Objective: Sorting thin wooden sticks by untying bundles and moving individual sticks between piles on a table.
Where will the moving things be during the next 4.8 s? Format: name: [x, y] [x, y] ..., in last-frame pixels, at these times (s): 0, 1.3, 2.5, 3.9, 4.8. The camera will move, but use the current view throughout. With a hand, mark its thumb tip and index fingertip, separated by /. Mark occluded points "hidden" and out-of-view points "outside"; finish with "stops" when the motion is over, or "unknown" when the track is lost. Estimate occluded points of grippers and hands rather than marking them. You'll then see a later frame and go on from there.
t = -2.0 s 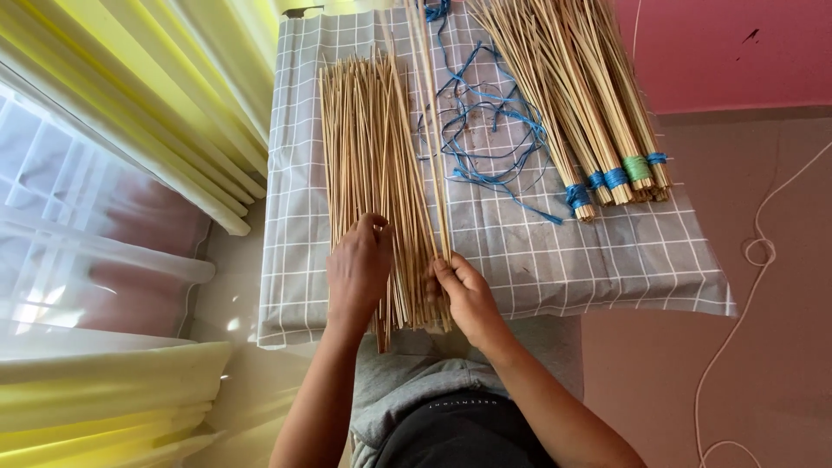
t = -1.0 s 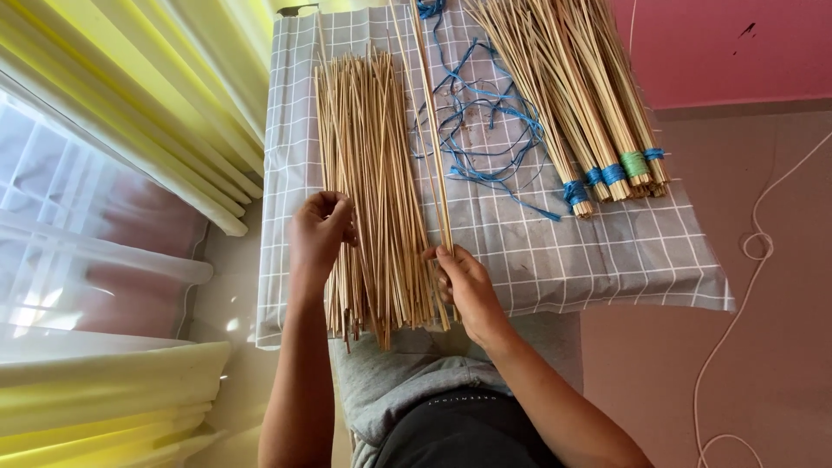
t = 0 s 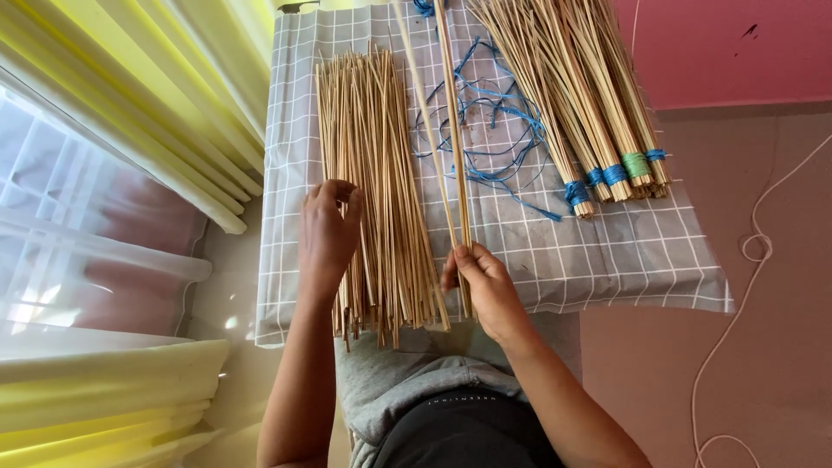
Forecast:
small bunch of thin wooden sticks: [458, 149] [459, 149] [454, 149] [431, 150] [458, 151]
left hand: [355, 190]/[351, 192] [375, 205]/[351, 176] [377, 190]/[379, 183] [415, 178]/[418, 186] [381, 181]/[361, 159]
right hand: [460, 243]/[450, 264] [465, 245]/[451, 263] [461, 247]/[449, 264] [424, 249]/[424, 260] [458, 243]/[449, 258]

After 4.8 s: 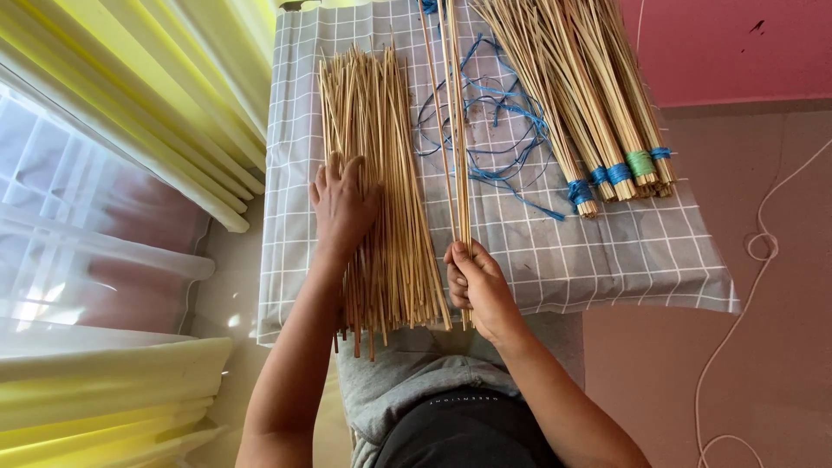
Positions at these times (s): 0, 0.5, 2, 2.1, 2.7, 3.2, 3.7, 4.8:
small bunch of thin wooden sticks: [459, 149] [454, 149] [430, 144] [424, 141] [418, 141] [445, 139] stops
single thin wooden stick: hidden hidden [330, 149] [316, 131] [397, 142] hidden hidden hidden
left hand: [381, 180]/[361, 158] [370, 169]/[357, 163] [308, 100]/[314, 100] [282, 70]/[289, 64] [326, 91]/[333, 89] [333, 197]/[325, 192] [367, 189]/[332, 183] [394, 177]/[347, 157]
right hand: [458, 242]/[449, 258] [456, 243]/[449, 259] [434, 233]/[423, 247] [422, 229]/[411, 239] [417, 223]/[411, 242] [442, 225]/[437, 254] stops

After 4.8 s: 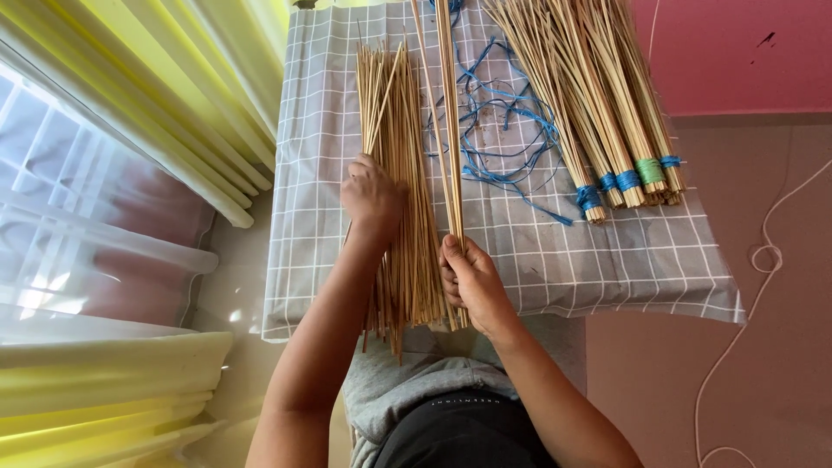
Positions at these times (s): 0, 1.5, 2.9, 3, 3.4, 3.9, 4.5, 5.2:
small bunch of thin wooden sticks: [452, 146] [455, 148] [453, 148] [454, 148] [454, 148] [425, 152] [462, 150] [460, 150]
large pile of loose wooden sticks: [397, 192] [378, 190] stops
left hand: [402, 180]/[357, 159] [348, 169]/[350, 173] [361, 177]/[355, 178] [360, 179]/[351, 181] [337, 157]/[336, 165] [391, 130]/[395, 137] [365, 173]/[327, 169] [334, 173]/[326, 166]
right hand: [450, 235]/[444, 262] [452, 233]/[447, 262] [451, 233]/[446, 262] [451, 234]/[446, 263] [451, 234]/[444, 261] [420, 246]/[422, 255] [460, 231]/[453, 254] [457, 233]/[451, 256]

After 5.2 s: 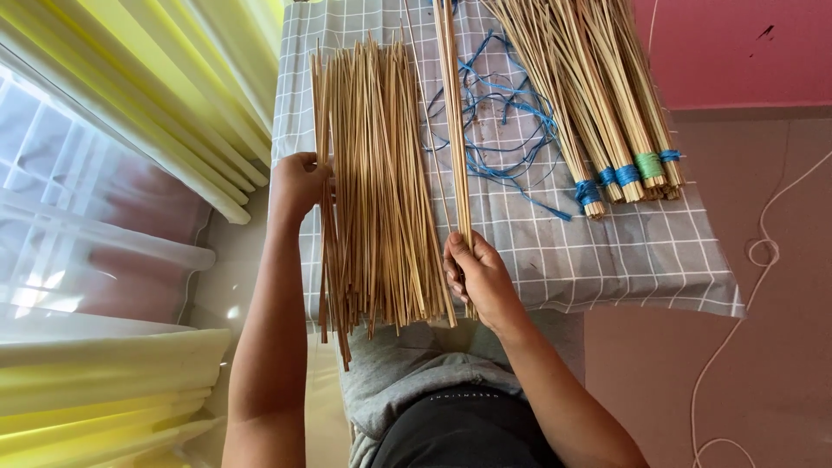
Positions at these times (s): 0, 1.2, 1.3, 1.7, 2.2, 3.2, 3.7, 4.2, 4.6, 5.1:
small bunch of thin wooden sticks: [458, 146] [470, 146] [479, 147] [480, 148] [479, 145] [477, 148] [474, 149] [473, 148] [464, 147] [396, 139]
left hand: [330, 170]/[321, 163] [338, 161]/[326, 150] [348, 158]/[328, 146] [427, 186]/[370, 148] [386, 184]/[349, 145] [367, 179]/[367, 145] [380, 168]/[336, 147] [345, 163]/[343, 167] [340, 162]/[338, 167] [326, 128]/[331, 129]
right hand: [455, 231]/[448, 253] [464, 231]/[456, 254] [468, 229]/[460, 251] [468, 230]/[460, 250] [471, 228]/[460, 248] [469, 227]/[459, 250] [466, 229]/[457, 251] [465, 229]/[457, 251] [457, 230]/[449, 251] [380, 216]/[384, 229]

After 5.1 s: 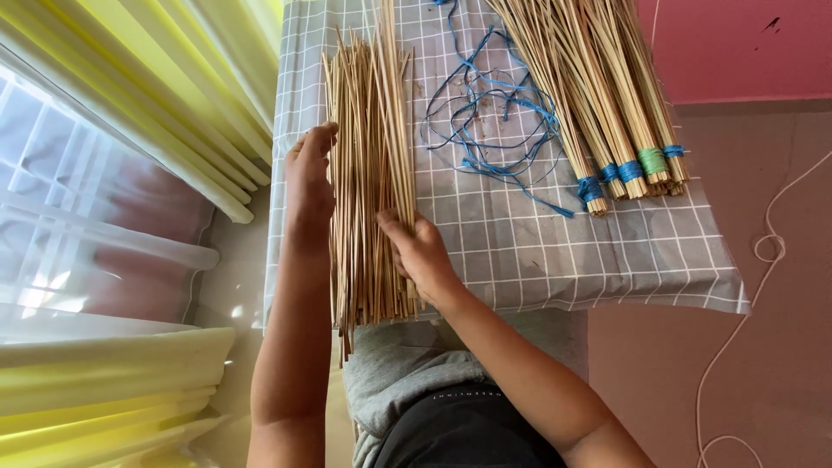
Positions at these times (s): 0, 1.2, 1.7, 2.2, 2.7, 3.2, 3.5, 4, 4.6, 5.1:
small bunch of thin wooden sticks: [399, 137] [416, 134] [436, 142] [475, 144] [500, 145] [467, 149] [463, 149] [465, 151] [470, 153] [471, 153]
left hand: [329, 125]/[334, 127] [412, 166]/[434, 162] [435, 209]/[455, 207] [440, 226]/[463, 234] [459, 263]/[482, 270] [447, 264]/[468, 266] [447, 265]/[466, 264] [446, 268]/[462, 268] stops
right hand: [383, 214]/[387, 227] [424, 225]/[415, 253] [427, 250]/[426, 254] [457, 219]/[443, 204] [483, 186]/[468, 188] [487, 193]/[477, 184] [477, 197]/[476, 195] [468, 203]/[467, 203] [471, 200]/[471, 203] [481, 198]/[476, 202]

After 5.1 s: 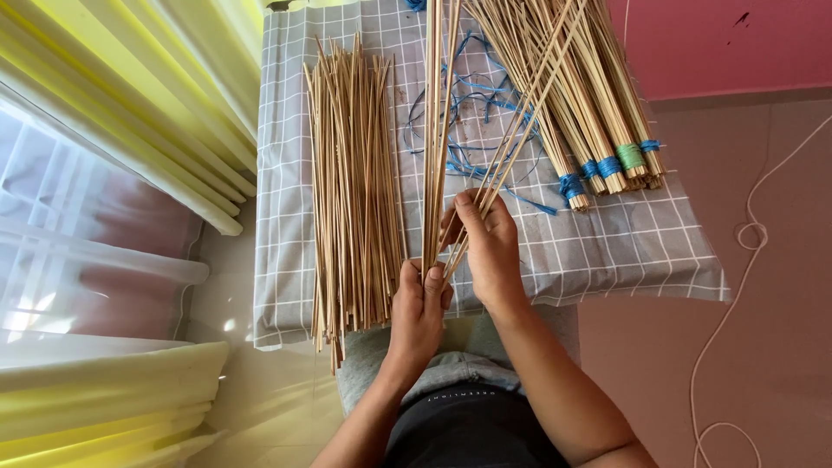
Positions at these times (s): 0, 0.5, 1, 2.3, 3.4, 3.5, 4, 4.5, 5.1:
small bunch of thin wooden sticks: [449, 153] [449, 156] [461, 156] [472, 156] [472, 156] [473, 156] [476, 147] [461, 114] [449, 117]
left hand: [429, 268]/[444, 271] [429, 270]/[443, 274] [431, 273]/[438, 272] [433, 274]/[441, 277] [422, 273]/[445, 286] [421, 274]/[445, 282] [445, 283]/[444, 261] [494, 182]/[425, 19] [387, 129]/[424, 74]
right hand: [460, 197]/[456, 200] [446, 205]/[448, 205] [455, 200]/[452, 204] [448, 199]/[444, 203] [442, 204]/[445, 208] [446, 204]/[449, 208] [439, 205]/[425, 215] [419, 174]/[438, 206] [426, 196]/[442, 234]

